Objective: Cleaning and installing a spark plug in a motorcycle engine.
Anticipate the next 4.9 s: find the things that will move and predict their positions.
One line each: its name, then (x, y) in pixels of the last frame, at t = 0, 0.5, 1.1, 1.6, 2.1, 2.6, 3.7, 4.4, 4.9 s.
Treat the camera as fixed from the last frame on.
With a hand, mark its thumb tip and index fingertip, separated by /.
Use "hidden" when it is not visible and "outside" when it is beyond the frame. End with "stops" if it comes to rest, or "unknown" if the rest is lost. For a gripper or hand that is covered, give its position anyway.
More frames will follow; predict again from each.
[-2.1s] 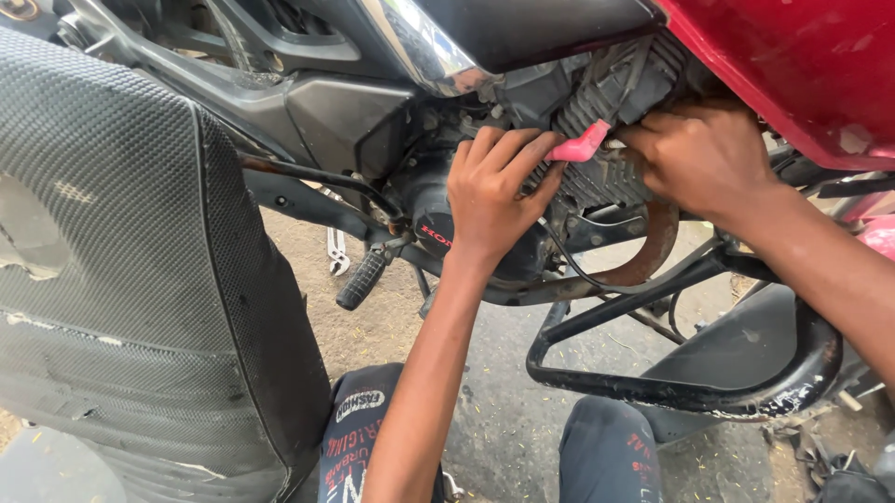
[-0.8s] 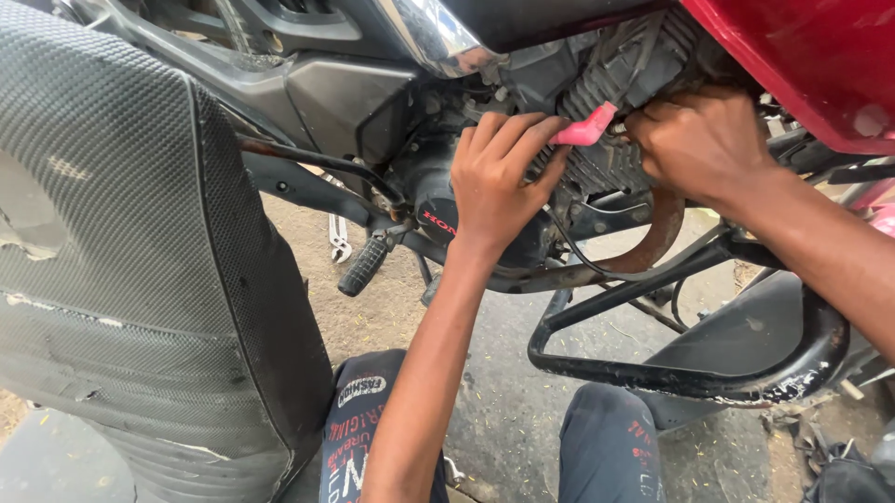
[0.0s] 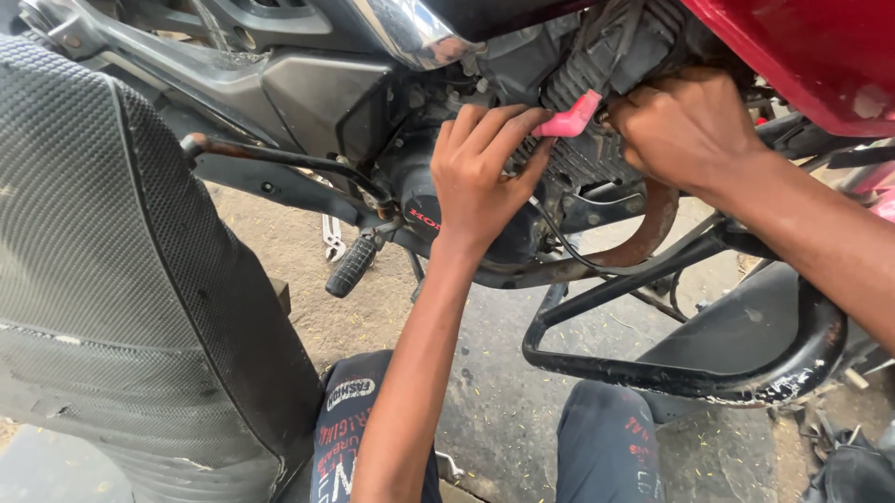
pink spark plug cap: (572, 120) (574, 121) (573, 123) (575, 130) (588, 137) (585, 130) (582, 137) stops
spark plug: (606, 117) (607, 122) (601, 130) (597, 135) hidden hidden hidden hidden hidden
left hand: (543, 144)/(540, 114) (543, 146)/(540, 115) (542, 150)/(543, 118) (548, 153)/(544, 122) (541, 151)/(544, 131) (570, 165)/(570, 120) (554, 157)/(555, 125) stops
right hand: (637, 146)/(635, 126) (644, 149)/(639, 127) (638, 151)/(622, 132) (632, 163)/(623, 141) (632, 158)/(613, 135) (625, 159)/(618, 134) (622, 165)/(615, 147) (635, 173)/(619, 149) (628, 168)/(613, 148)

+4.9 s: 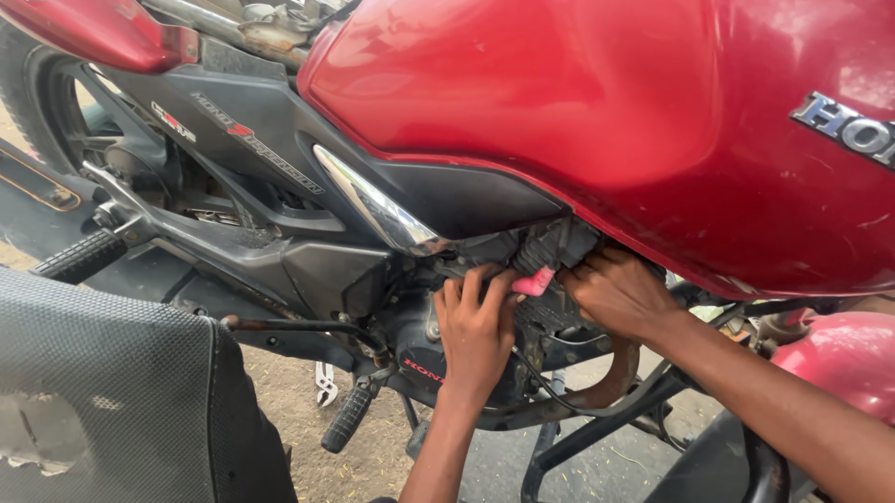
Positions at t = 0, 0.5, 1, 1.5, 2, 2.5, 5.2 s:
pink spark plug cap: (534, 284) (526, 293) (528, 291) (548, 293) (554, 290) (551, 288) hidden
left hand: (515, 297)/(514, 275) (520, 297)/(516, 273) (519, 292)/(516, 270) (524, 293)/(524, 270) (522, 291)/(523, 267) (524, 287)/(524, 265) outside

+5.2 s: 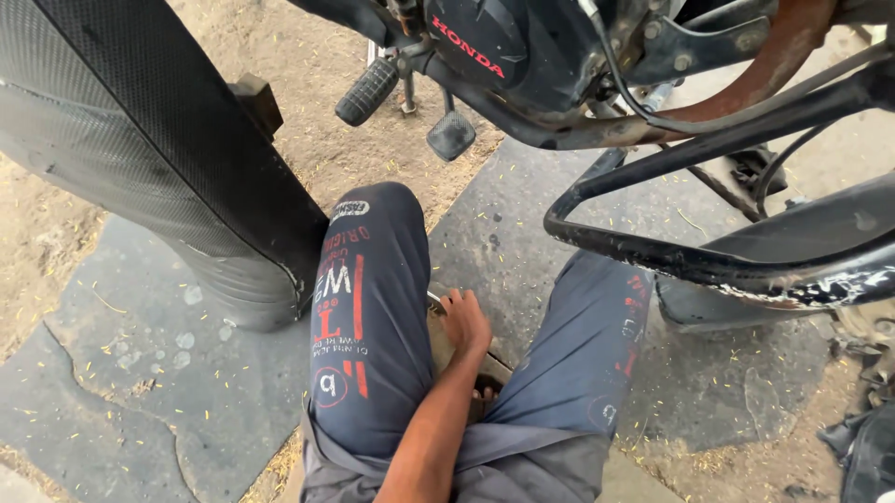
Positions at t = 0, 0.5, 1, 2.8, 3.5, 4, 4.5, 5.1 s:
silver ring wrench: (447, 305) (459, 285) (476, 261) (472, 382) (687, 135) (689, 113) (614, 76) (623, 87)
left hand: (478, 315)/(471, 301) (473, 283)/(473, 271) (481, 264)/(481, 250) (471, 395)/(489, 385) (697, 123)/(709, 132) (708, 88)/(719, 96) (629, 75)/(645, 87) (636, 83)/(631, 91)

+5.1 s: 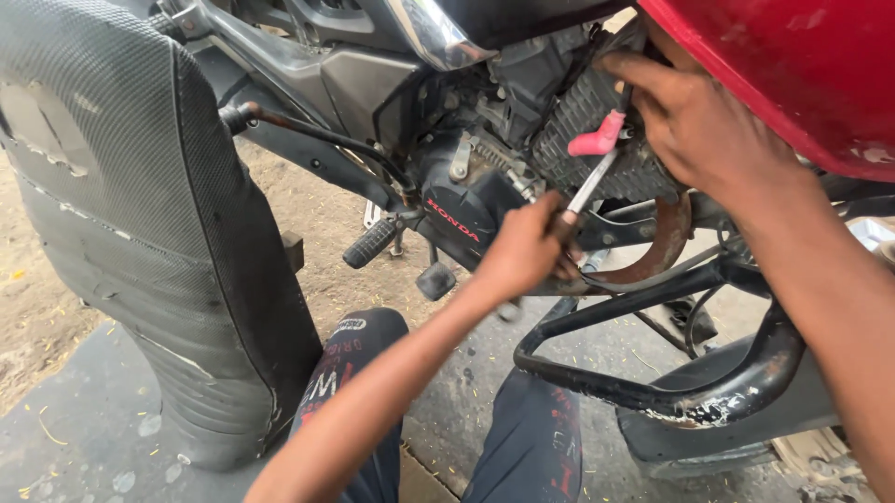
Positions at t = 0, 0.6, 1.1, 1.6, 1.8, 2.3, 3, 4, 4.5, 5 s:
silver ring wrench: (566, 221) (552, 213) (576, 223) (580, 218) (519, 163) (528, 187) (608, 249) (575, 233) (607, 251) (541, 235)
left hand: (574, 219)/(572, 224) (567, 210)/(565, 201) (582, 220)/(579, 216) (589, 217)/(587, 214) (518, 174)/(529, 166) (529, 186)/(533, 176) (618, 237)/(611, 231) (586, 230)/(582, 220) (616, 238)/(609, 230) (559, 219)/(558, 211)
right hand: (630, 97)/(606, 69) (624, 95)/(605, 67) (634, 86)/(615, 64) (637, 87)/(618, 60) (635, 94)/(615, 68) (638, 98)/(618, 69) (644, 100)/(618, 64) (640, 108)/(615, 67) (647, 113)/(621, 67) (653, 129)/(627, 84)

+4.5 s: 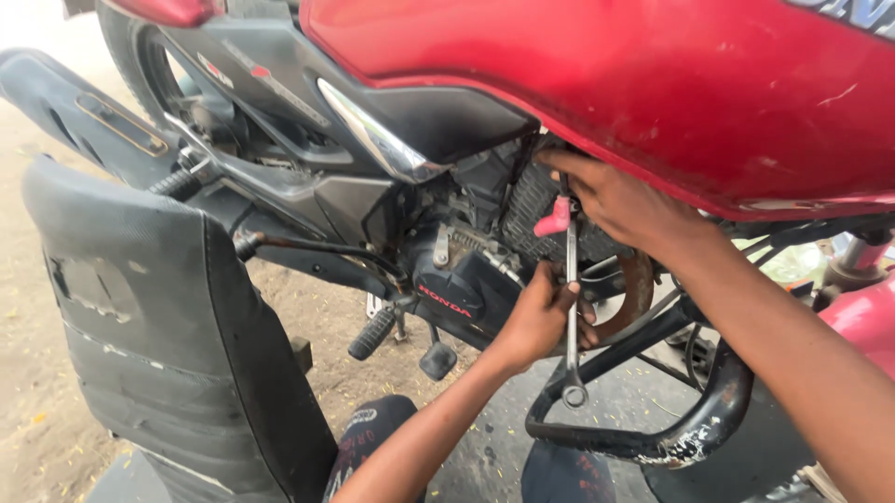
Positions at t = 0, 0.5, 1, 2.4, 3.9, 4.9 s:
silver ring wrench: (572, 298) (521, 290) (591, 312) (542, 295) (577, 305) (570, 300)
left hand: (576, 286)/(571, 279) (524, 278)/(522, 271) (587, 298)/(579, 296) (544, 293)/(558, 280) (573, 287)/(577, 281) (570, 295)/(575, 269)
right hand: (569, 186)/(540, 157) (577, 198)/(549, 167) (574, 196)/(548, 168) (573, 202)/(547, 169) (569, 195)/(541, 163) (569, 200)/(547, 173)

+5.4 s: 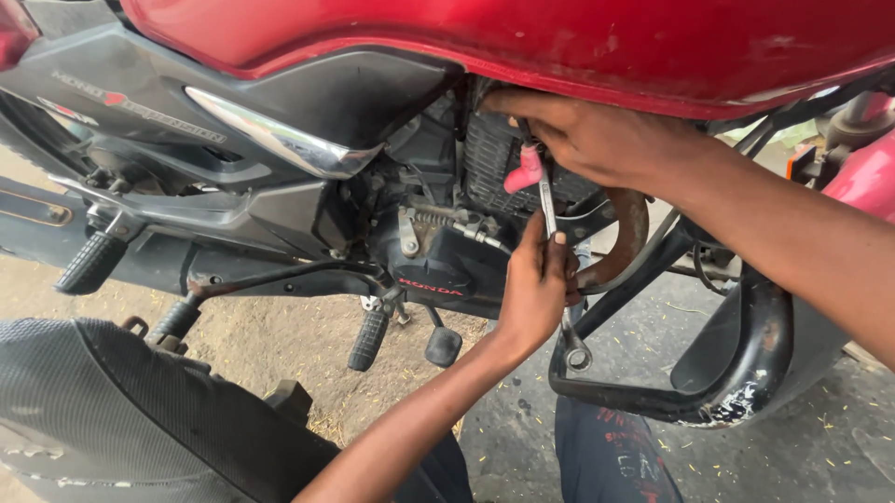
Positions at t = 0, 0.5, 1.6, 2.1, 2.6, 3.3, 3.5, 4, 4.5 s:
pink spark plug cap: (526, 172) (526, 172) (526, 172) (526, 172) (529, 165) (532, 149) (533, 145) (535, 134) (519, 143)
silver ring wrench: (557, 254) (547, 257) (552, 456) stops
right hand: (529, 129)/(490, 103) (528, 130)/(488, 105) (536, 124)/(497, 67) (552, 105)/(518, 59) (538, 110)/(514, 75) (509, 132)/(493, 73) (516, 122)/(495, 70) (531, 136)/(497, 51) (546, 148)/(501, 50)

